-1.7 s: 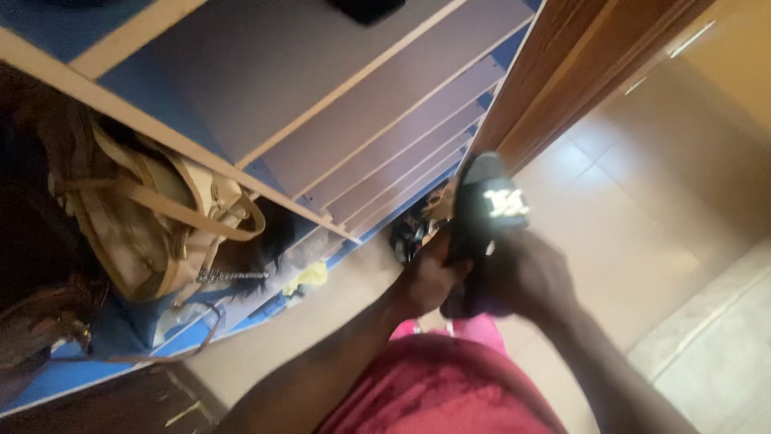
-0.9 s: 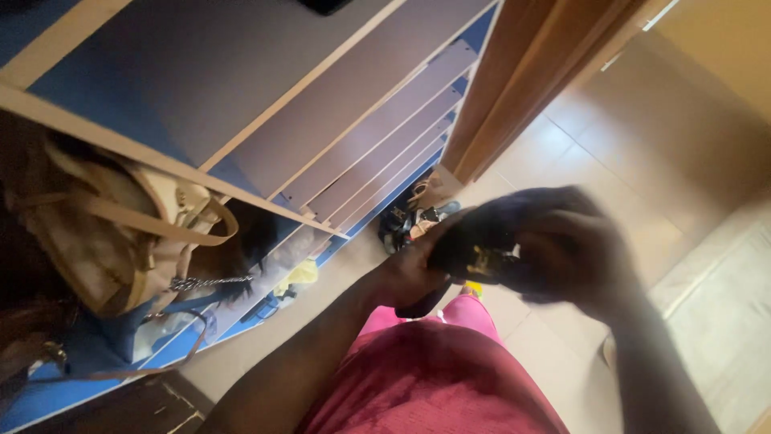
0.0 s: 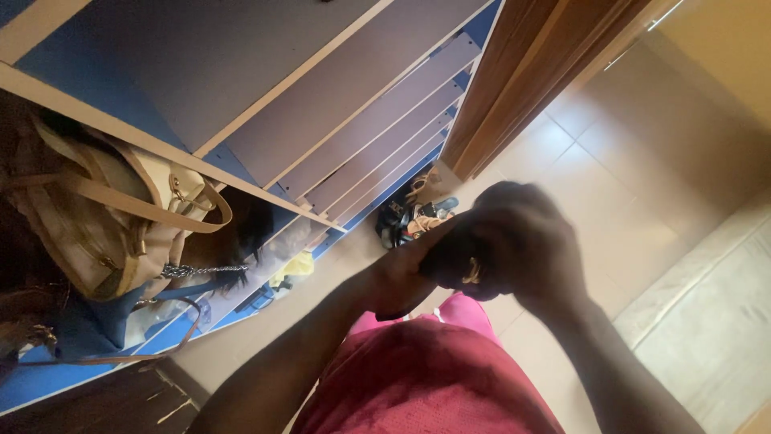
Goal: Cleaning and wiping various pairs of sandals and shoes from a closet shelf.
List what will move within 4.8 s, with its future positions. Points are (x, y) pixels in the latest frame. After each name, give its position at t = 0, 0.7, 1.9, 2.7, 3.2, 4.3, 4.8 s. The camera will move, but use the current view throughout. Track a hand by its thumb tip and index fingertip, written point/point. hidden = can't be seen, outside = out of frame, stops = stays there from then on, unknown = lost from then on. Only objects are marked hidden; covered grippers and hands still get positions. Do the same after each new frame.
black slide sandal with gold buckle: (455, 259) (465, 268) (467, 264) (466, 236) (493, 245) (516, 205) (476, 282)
purple cloth: (496, 229) (495, 247) (545, 267) (553, 244) (573, 242) (557, 284) (549, 276)
left hand: (451, 267)/(469, 213) (448, 264)/(482, 233) (451, 276)/(476, 236) (455, 234)/(460, 192) (470, 241)/(488, 219) (499, 198)/(502, 209) (493, 279)/(485, 279)
right hand: (495, 220)/(492, 204) (480, 285)/(475, 248) (547, 251)/(556, 236) (542, 225)/(557, 207) (564, 256)/(565, 234) (530, 287)/(529, 275) (528, 254)/(526, 263)

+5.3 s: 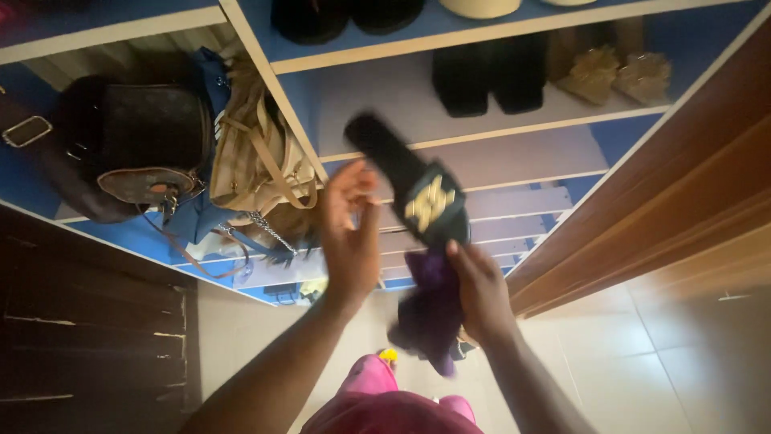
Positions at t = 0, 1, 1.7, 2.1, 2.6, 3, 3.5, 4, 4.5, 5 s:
black slide sandal with gold buckle: (412, 183) (422, 101) hidden hidden hidden hidden hidden (416, 113) stops
black slide sandal with gold buckle: hidden hidden (455, 282) (455, 282) (455, 282) (455, 275) (471, 307) (534, 320) (547, 338) (532, 323)
purple cloth: (430, 311) (434, 228) (461, 381) (465, 399) (447, 426) (440, 433) outside (546, 412) (542, 382) (505, 378)
left hand: (369, 194)/(359, 167) (406, 152)/(410, 132) (457, 363)/(462, 356) (453, 370)/(453, 378) (456, 293)/(451, 292) (454, 284)/(454, 285) (457, 322)/(457, 317) (505, 313)/(507, 310) (530, 367)/(528, 350) (486, 336)/(485, 340)
right hand: (454, 245)/(439, 244) (434, 156)/(443, 158) (473, 357)/(464, 353) (471, 409)/(476, 389) (511, 378)/(509, 388) (472, 404)/(474, 407) outside (588, 410)/(574, 401) (549, 371)/(559, 351) (539, 371)/(522, 341)

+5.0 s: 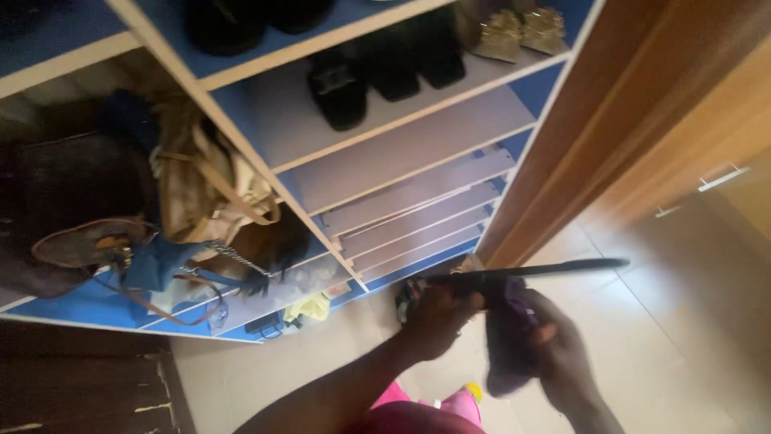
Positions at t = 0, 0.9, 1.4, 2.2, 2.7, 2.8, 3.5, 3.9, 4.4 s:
black slide sandal with gold buckle: (518, 275) (466, 251) (504, 265) (508, 273) (505, 277) (511, 285) (518, 279) (519, 279) (522, 239)
purple cloth: (510, 338) (560, 296) (532, 288) (540, 298) (533, 326) (537, 325) (519, 306) (509, 294) (521, 318)
left hand: (478, 303)/(479, 307) (473, 336)/(473, 292) (508, 364)/(519, 308) (515, 361)/(530, 311) (518, 325)/(523, 315) (511, 348)/(524, 322) (505, 309)/(536, 281) (472, 277)/(525, 282) (448, 250)/(515, 235)
right hand: (540, 318)/(515, 296) (497, 294)/(500, 279) (528, 297)/(531, 294) (537, 295)/(544, 292) (527, 316)/(533, 309) (554, 299)/(552, 297) (515, 316)/(520, 309) (506, 310)/(510, 297) (515, 326)/(514, 321)

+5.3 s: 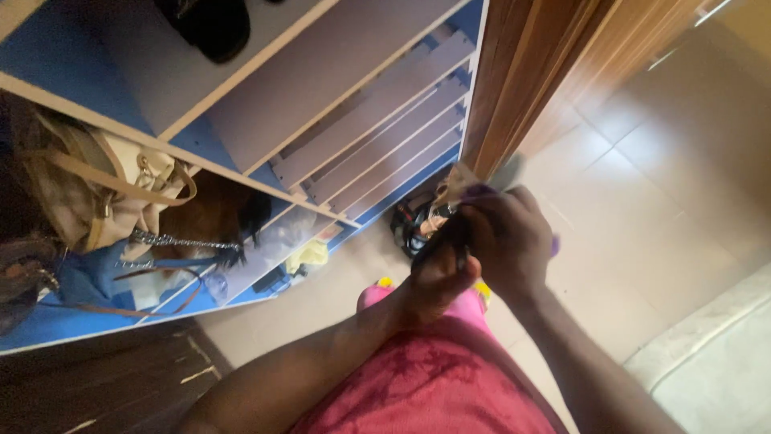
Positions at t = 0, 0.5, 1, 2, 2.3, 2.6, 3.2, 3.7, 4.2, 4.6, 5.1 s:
black slide sandal with gold buckle: (464, 219) (466, 216) (448, 189) (455, 163) (460, 142) (490, 155) (507, 175) (523, 199) (534, 202) (550, 207) (533, 216)
purple cloth: (482, 197) (480, 216) (464, 233) (448, 217) (471, 210) (487, 213) (525, 200) (555, 206) (583, 191) (606, 196) (608, 198)
left hand: (478, 262)/(486, 218) (454, 266)/(474, 223) (387, 202)/(461, 190) (360, 181)/(450, 166) (382, 170)/(440, 144) (409, 210)/(446, 190) (445, 224)/(467, 177) (451, 229)/(491, 207) (472, 244)/(499, 207) (488, 253)/(512, 214) (488, 258)/(500, 213)
right hand: (469, 209)/(475, 201) (475, 229)/(473, 219) (460, 240)/(463, 228) (452, 231)/(457, 222) (471, 220)/(473, 214) (507, 197)/(503, 209) (528, 207)/(523, 210) (562, 186)/(569, 189) (572, 184)/(581, 190) (617, 174)/(627, 192) (620, 177)/(618, 188)

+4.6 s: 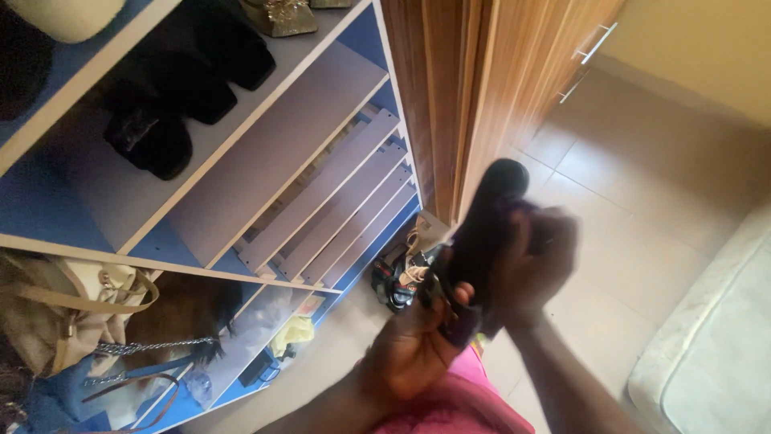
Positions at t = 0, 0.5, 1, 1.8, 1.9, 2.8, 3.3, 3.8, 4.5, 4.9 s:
black slide sandal with gold buckle: (473, 247) (462, 258) (432, 273) (402, 291) (401, 298) (408, 266) (402, 277) (400, 298) (384, 293) (391, 302)
purple cloth: (518, 229) (524, 229) (514, 293) (461, 296) (445, 291) (424, 307) (427, 304) (459, 278) (414, 292) (462, 273)
left hand: (430, 298)/(447, 259) (431, 303)/(438, 260) (401, 307)/(408, 285) (401, 324)/(408, 304) (406, 328)/(412, 311) (420, 292)/(425, 270) (424, 306)/(426, 291) (411, 349)/(409, 330) (378, 316)/(375, 275) (390, 347)/(403, 304)
right hand: (521, 209)/(533, 222) (527, 210)/(530, 219) (518, 231)/(514, 229) (449, 293)/(443, 293) (437, 295)/(432, 290) (419, 298)/(417, 287) (419, 287)/(431, 289) (398, 299)/(405, 293) (400, 262)/(404, 266) (474, 227)/(463, 225)

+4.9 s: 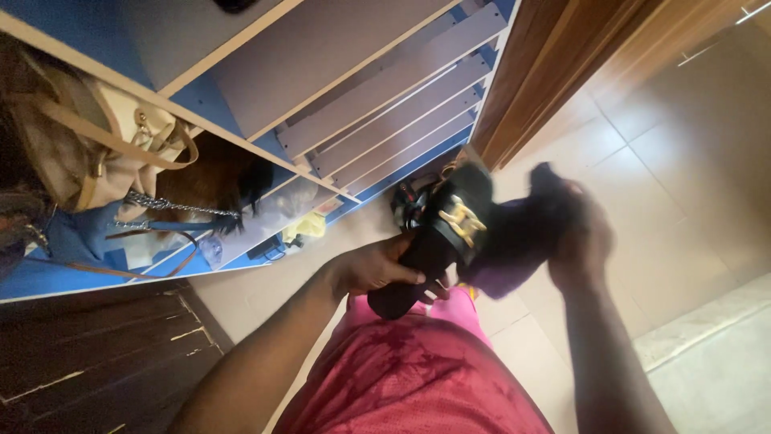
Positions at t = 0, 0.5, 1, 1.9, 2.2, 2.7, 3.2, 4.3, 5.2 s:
black slide sandal with gold buckle: (436, 241) (472, 249) (414, 219) (455, 253) (456, 246) (469, 268) (415, 192) (334, 154) (317, 267)
purple cloth: (524, 235) (505, 192) (568, 230) (516, 193) (523, 205) (510, 213) (507, 264) (372, 213) (381, 321)
left hand: (423, 286)/(447, 246) (449, 294)/(481, 220) (412, 263)/(427, 200) (449, 280)/(475, 259) (434, 283)/(466, 268) (446, 293)/(478, 272) (395, 174)/(443, 173) (280, 148)/(346, 122) (231, 303)/(295, 263)
right hand: (561, 190)/(546, 183) (523, 208)/(523, 198) (578, 243)/(573, 228) (502, 231)/(501, 208) (512, 233)/(515, 205) (524, 204)/(511, 199) (507, 241)/(505, 226) (371, 235)/(370, 187) (383, 280)/(385, 279)

